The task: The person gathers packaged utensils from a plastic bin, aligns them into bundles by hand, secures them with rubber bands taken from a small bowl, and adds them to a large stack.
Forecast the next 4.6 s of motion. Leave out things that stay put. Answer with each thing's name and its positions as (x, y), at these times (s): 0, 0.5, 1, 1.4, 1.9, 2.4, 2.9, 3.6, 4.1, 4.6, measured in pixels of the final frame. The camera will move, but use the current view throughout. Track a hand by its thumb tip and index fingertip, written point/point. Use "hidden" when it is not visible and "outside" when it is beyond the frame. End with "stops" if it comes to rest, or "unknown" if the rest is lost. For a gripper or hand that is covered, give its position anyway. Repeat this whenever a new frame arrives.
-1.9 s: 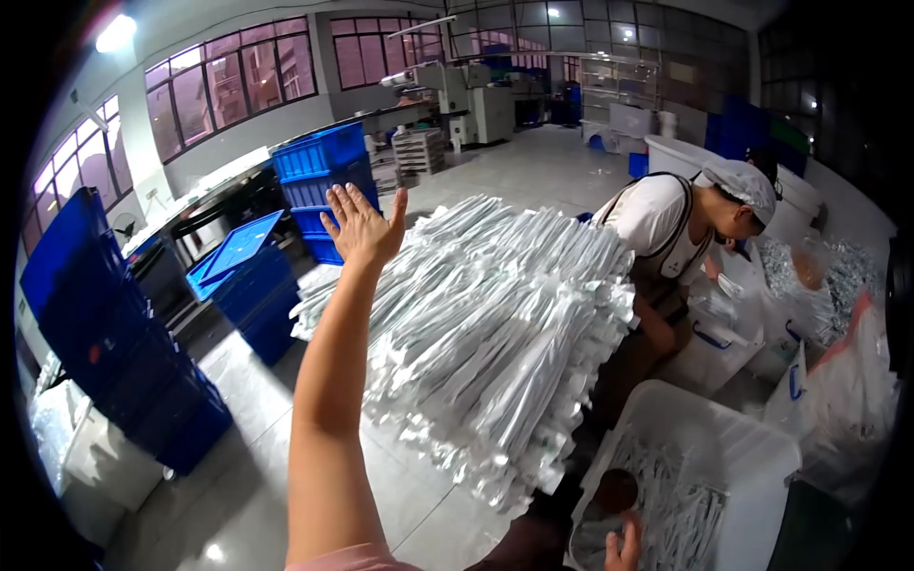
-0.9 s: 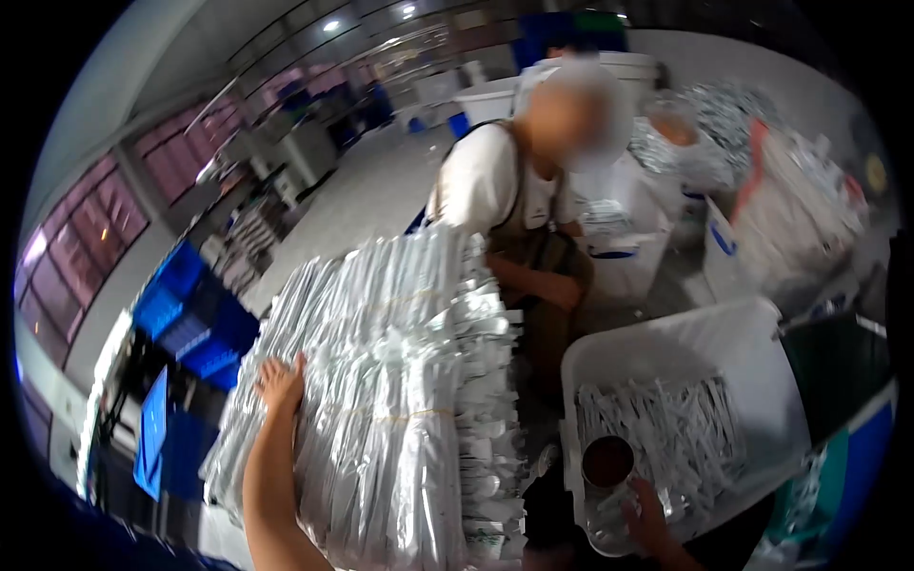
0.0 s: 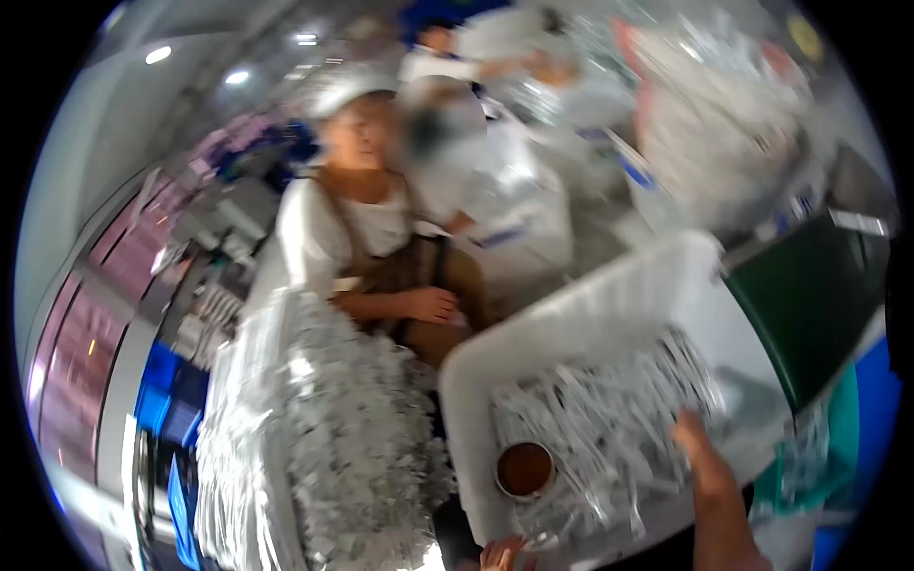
bundle of white wrapped utensils: hidden (690, 359) (681, 357) (673, 367) (656, 379) (679, 353) (651, 367) (689, 346) (673, 343) (458, 382)
right hand: (668, 429)/(681, 410) (686, 400)/(708, 381) (679, 379)/(700, 370) (645, 406)/(668, 395) (647, 398)/(663, 381) (670, 370)/(692, 356) (642, 390)/(654, 378) (670, 375)/(680, 366) (628, 391)/(636, 355) (556, 480)/(558, 408)

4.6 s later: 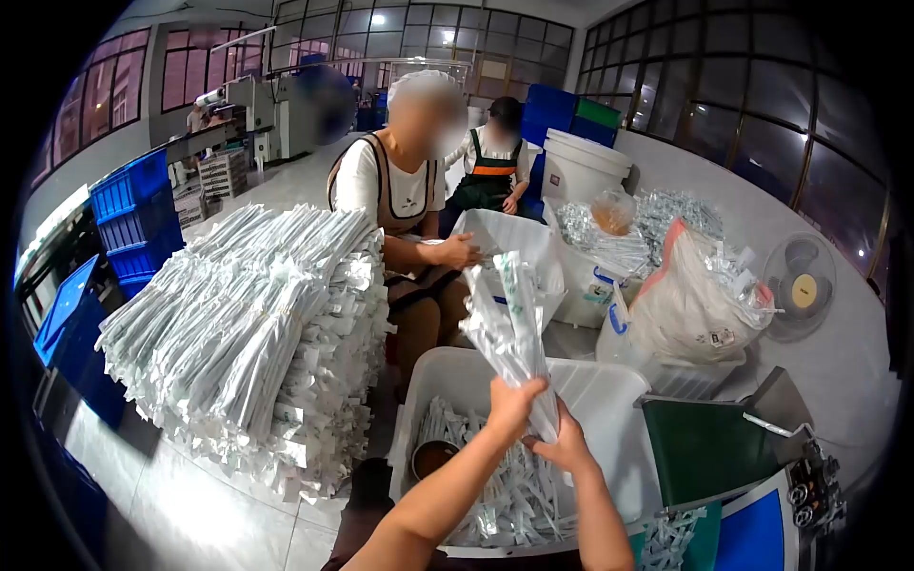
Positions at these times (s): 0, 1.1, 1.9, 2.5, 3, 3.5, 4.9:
bundle of white wrapped utensils: (517, 343) (472, 498) (467, 532) (448, 485) (438, 497) (443, 515) (462, 516)
few loose wrapped utensils: hidden hidden hidden hidden (516, 501) (524, 466) outside
left hand: (543, 386)/(539, 373) (468, 500)/(494, 497) (473, 503)/(493, 515) (451, 470)/(456, 467) (438, 474)/(447, 474) (444, 484)/(458, 483) (465, 490)/(488, 484)
right hand: (530, 439)/(557, 389) (515, 460)/(523, 448) (472, 469)/(471, 470) (457, 510)/(448, 512) (506, 485)/(509, 486) (511, 487)/(514, 479) outside

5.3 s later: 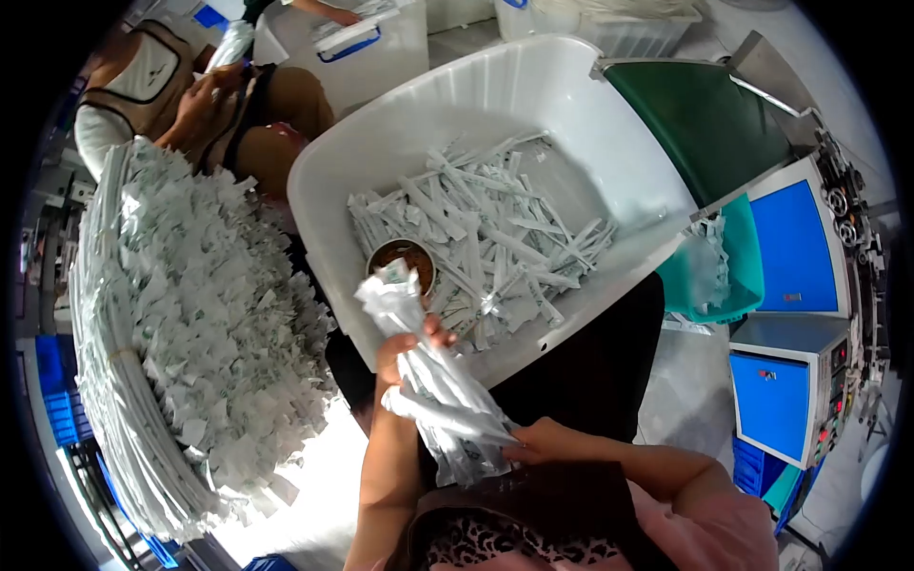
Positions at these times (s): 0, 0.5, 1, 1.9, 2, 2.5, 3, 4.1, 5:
bundle of white wrapped utensils: (436, 378) (400, 376) (405, 368) (401, 401) (405, 395) (398, 374) (382, 384) (396, 400) (432, 447)
single wrapped utensil: hidden (467, 315) (487, 301) (399, 399) (423, 380) hidden hidden hidden hidden
left hand: (405, 342)/(422, 304) (372, 342)/(389, 312) (379, 336)/(396, 309) (380, 370)/(377, 316) (383, 361)/(381, 325) (373, 342)/(383, 315) (370, 379)/(375, 334) (379, 377)/(378, 344) (430, 435)/(458, 389)
right hand: (508, 454)/(515, 448) (508, 304)/(505, 295) (551, 302)/(549, 298) (457, 413)/(462, 405) (458, 403)/(465, 399) (429, 397)/(409, 357) (418, 439)/(413, 420) (383, 335)/(386, 328) (447, 377)/(419, 358)

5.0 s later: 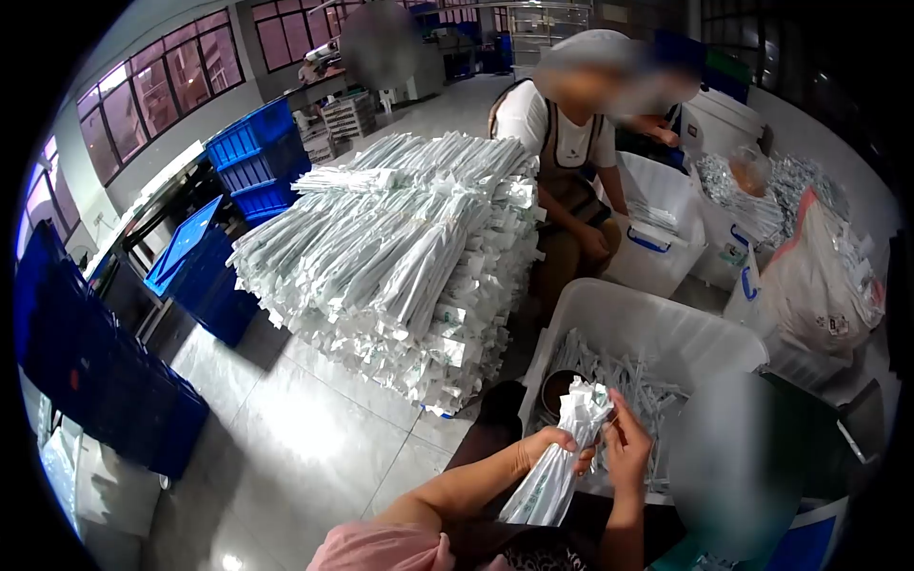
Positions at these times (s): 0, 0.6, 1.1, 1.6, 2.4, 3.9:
bundle of white wrapped utensils: (560, 457) (582, 480) (581, 486) (578, 454) (447, 187) hidden
left hand: (574, 446)/(601, 442) (597, 480)/(622, 472) (593, 488)/(613, 489) (545, 508)/(559, 495) (467, 453)/(478, 443) unknown
right hand: (613, 425)/(616, 404) (615, 454)/(622, 412) (605, 467)/(603, 442) (574, 458)/(564, 441) (418, 194)/(416, 174) unknown

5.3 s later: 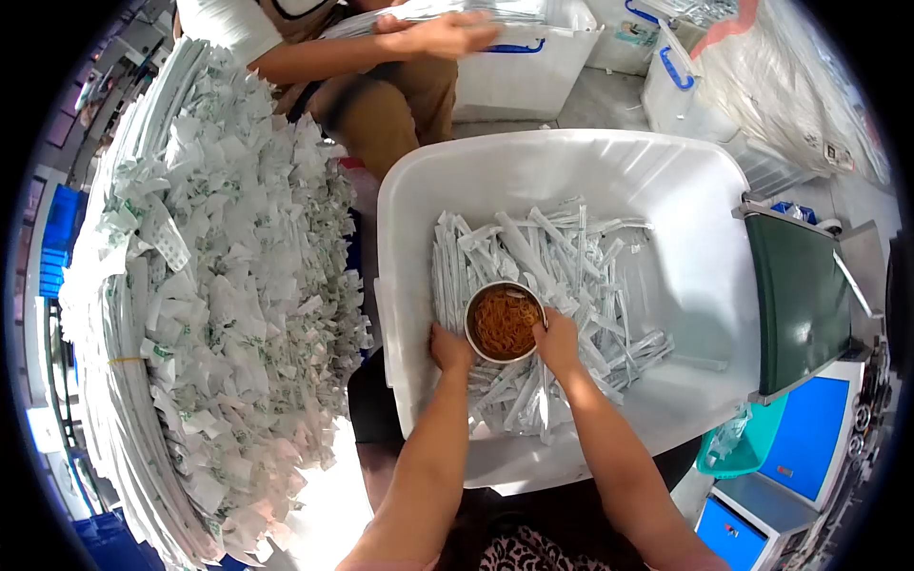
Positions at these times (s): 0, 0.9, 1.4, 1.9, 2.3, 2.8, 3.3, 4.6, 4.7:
bundle of white wrapped utensils: (451, 293) (454, 295) (456, 296) (448, 306) (436, 342) (410, 363) (432, 440) (477, 520) (487, 534)
metal bowl of rubber bands: (504, 323) (512, 316) (517, 319) (519, 325) (521, 325) (462, 318) (463, 310) stops
left hand: (461, 322)/(432, 320) (478, 310)/(439, 304) (480, 303)/(445, 306) (473, 314)/(440, 313) (468, 349)/(432, 330) (444, 374)/(425, 354) (428, 478)/(478, 432) (469, 534)/(513, 513) (483, 537)/(531, 513)
right hand: (537, 318)/(539, 313) (546, 319)/(547, 312) (551, 323)/(552, 313) (552, 326)/(552, 315) (553, 325)/(552, 318) (492, 315)/(496, 312) (477, 307)/(491, 262) (488, 432)/(490, 365) (459, 480)/(446, 452)

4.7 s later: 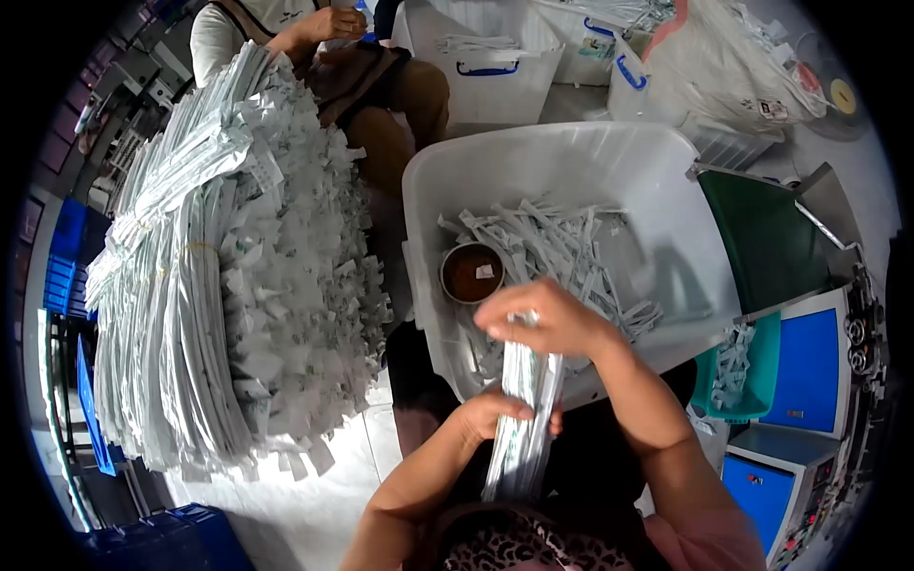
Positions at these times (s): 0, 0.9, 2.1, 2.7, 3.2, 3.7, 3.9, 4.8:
bundle of white wrapped utensils: (526, 407) (431, 367) (487, 434) (517, 449) (567, 472) (435, 494) hidden (105, 293)
left hand: (522, 417)/(560, 398) (444, 375)/(447, 348) (489, 449)/(522, 416) (522, 456)/(552, 423) (570, 515)/(586, 471) outside (446, 511)/(433, 503) (434, 458)/(424, 447)
right hand: (497, 337)/(484, 316) (468, 286)/(468, 287) (590, 377)/(595, 377) (542, 422)/(514, 341) (591, 447)/(575, 419) (593, 508)/(587, 449) unknown

